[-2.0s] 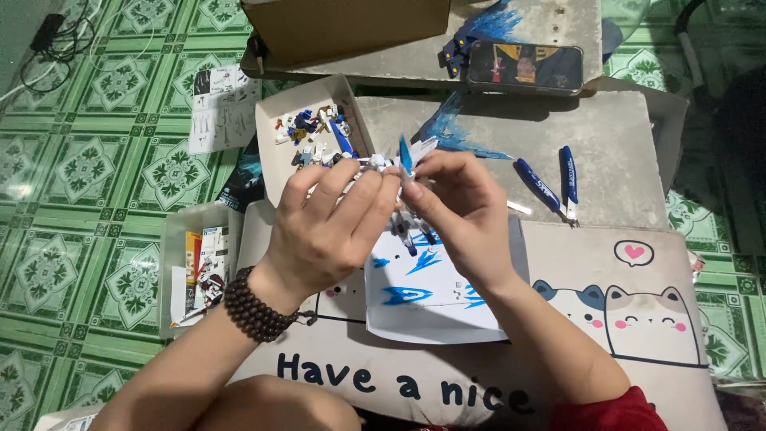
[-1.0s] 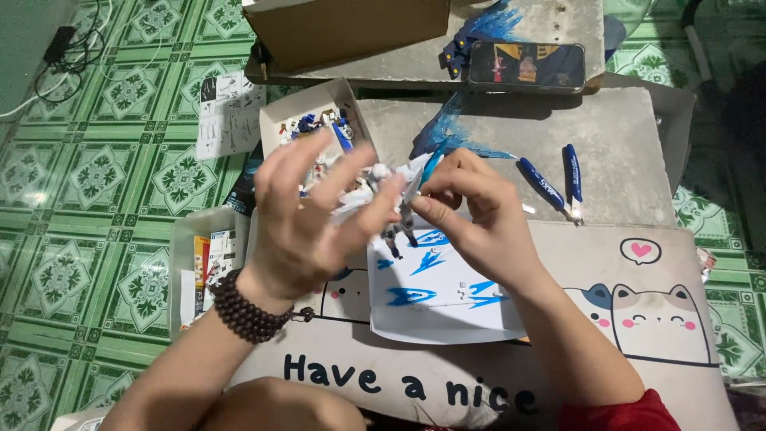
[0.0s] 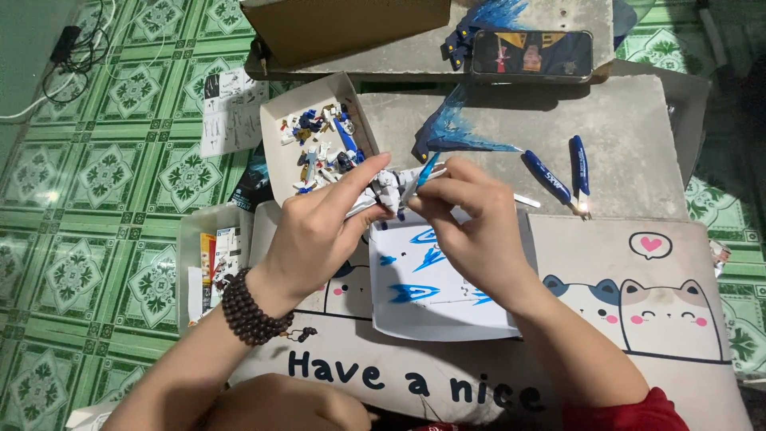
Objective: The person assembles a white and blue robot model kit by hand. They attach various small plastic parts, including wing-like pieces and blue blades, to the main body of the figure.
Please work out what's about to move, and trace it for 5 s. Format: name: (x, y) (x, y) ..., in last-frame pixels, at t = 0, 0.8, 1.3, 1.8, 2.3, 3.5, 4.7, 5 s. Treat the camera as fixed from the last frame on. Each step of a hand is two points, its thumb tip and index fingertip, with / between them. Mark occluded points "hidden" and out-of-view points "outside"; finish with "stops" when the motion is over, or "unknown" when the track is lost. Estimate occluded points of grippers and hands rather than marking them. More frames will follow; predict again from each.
white and blue robot model: (390, 192) (403, 190) (445, 172) (455, 175) (461, 184) (408, 178) (400, 185) (400, 187)
blue blade piece with white base: hidden hidden (469, 255) (469, 255) (477, 263) (307, 175) (316, 181) (321, 185)
left hand: (378, 214)/(384, 156) (368, 182)/(373, 134) (393, 284)/(388, 285) (417, 263)/(425, 249) (446, 255)/(455, 251) (348, 176)/(352, 173) (357, 190)/(337, 155) (366, 200)/(332, 154)
right hand: (418, 205)/(414, 201) (412, 232)/(403, 168) (461, 165)/(443, 142) (453, 178)/(454, 140) (460, 174)/(457, 150) (427, 163)/(423, 128) (423, 201)/(414, 169) (416, 201)/(416, 188)

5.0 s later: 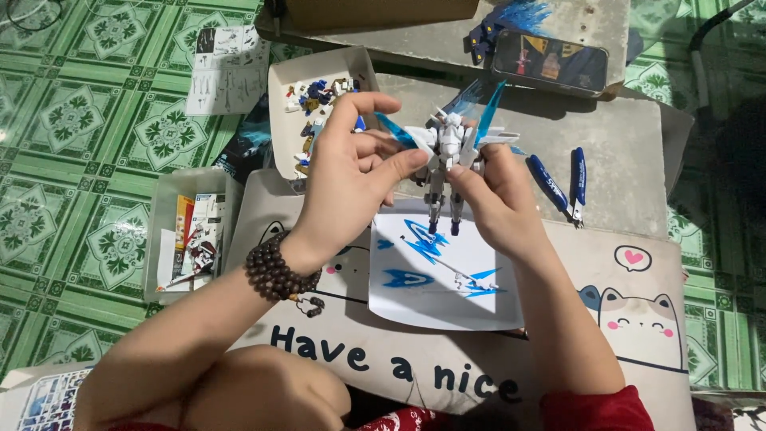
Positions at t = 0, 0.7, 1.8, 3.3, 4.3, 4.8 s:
white and blue robot model: (449, 156) (443, 162) (433, 176) (418, 169) (491, 170) (476, 166)
blue blade piece with white base: (400, 133) (399, 134) (391, 125) (366, 151) hidden hidden
left hand: (420, 161)/(394, 108) (416, 164)/(391, 108) (397, 137)/(373, 85) (414, 159)/(406, 120) (413, 286)/(414, 269) (429, 289)/(438, 278)
right hand: (456, 174)/(457, 161) (450, 180)/(447, 163) (439, 205)/(430, 156) (423, 202)/(415, 196) (502, 164)/(501, 151) (475, 175)/(472, 149)

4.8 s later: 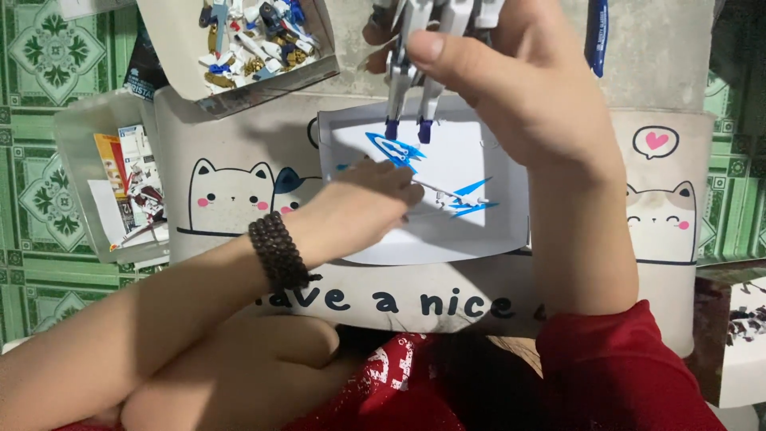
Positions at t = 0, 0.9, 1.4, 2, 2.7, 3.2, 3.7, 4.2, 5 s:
white and blue robot model: (433, 36) (448, 34) (444, 27) (446, 23) (441, 26) outside outside outside outside
shallow white tray: (425, 182) (425, 182) (425, 182) (425, 182) (426, 182) (433, 172) (427, 207) stops
small white plastic part: hidden hidden hidden hidden hidden hidden (377, 81) (331, 29) (343, 57)
left hand: (401, 214)/(410, 197) (389, 172)/(410, 162) (363, 139)/(385, 130) (376, 156)/(381, 151) (392, 160)/(401, 150) (415, 144)/(424, 138) (370, 106)/(370, 92) (331, 48)/(345, 7) (367, 115)/(381, 92)
right hand: (432, 54)/(423, 1) (445, 44)/outside (450, 43)/outside (449, 48)/outside (440, 48)/outside (448, 46)/outside outside outside outside

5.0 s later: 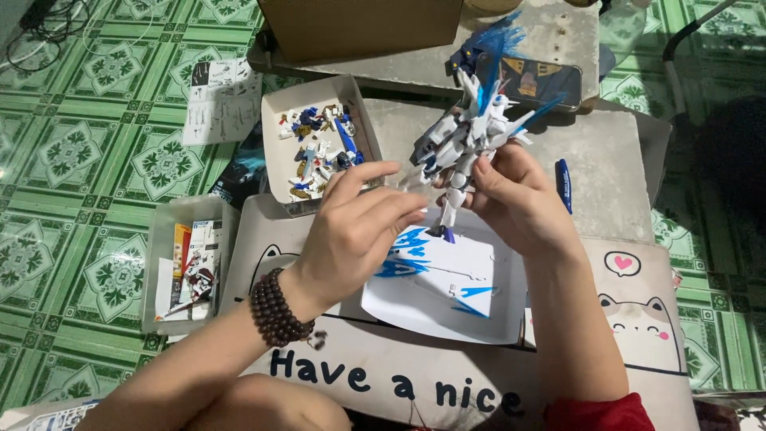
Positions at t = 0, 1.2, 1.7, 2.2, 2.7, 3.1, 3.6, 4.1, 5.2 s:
white and blue robot model: (464, 150) (451, 157) (455, 157) (455, 158) (457, 160) (448, 165) (438, 182) (429, 185) (409, 200)
blue blade piece with white base: (487, 87) (475, 94) (490, 99) (485, 100) (481, 97) (468, 100) (431, 122) (401, 132) (342, 166)
left hand: (422, 212)/(428, 203) (420, 216)/(430, 191) (419, 212)/(435, 188) (401, 216)/(435, 201) (409, 221)/(441, 207) (425, 232)/(443, 210) (415, 230)/(442, 218) (416, 248)/(430, 230) (425, 248)/(428, 251)
right hand: (485, 167)/(468, 147) (471, 181)/(453, 163) (468, 182)/(455, 165) (468, 184)/(456, 172) (466, 197)/(448, 176) (463, 200)/(447, 182) (450, 214)/(439, 193) (447, 220)/(443, 188) (447, 263)/(408, 223)

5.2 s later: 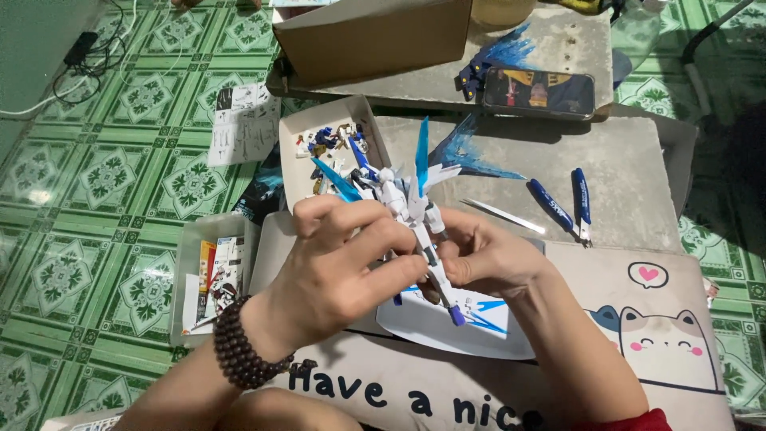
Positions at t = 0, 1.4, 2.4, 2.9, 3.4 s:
white and blue robot model: (407, 213) (394, 203) (406, 173) stops
blue blade piece with white base: (340, 183) (324, 182) (355, 146) (344, 161) (344, 166)
left hand: (422, 261)/(424, 264) (422, 238)/(445, 226) (405, 227)/(406, 218) (397, 236)/(400, 226) (390, 238)/(398, 232)
right hand: (450, 275)/(410, 236) (443, 244)/(407, 220) (423, 258)/(446, 159) (421, 246)/(448, 175) (432, 241)/(447, 186)

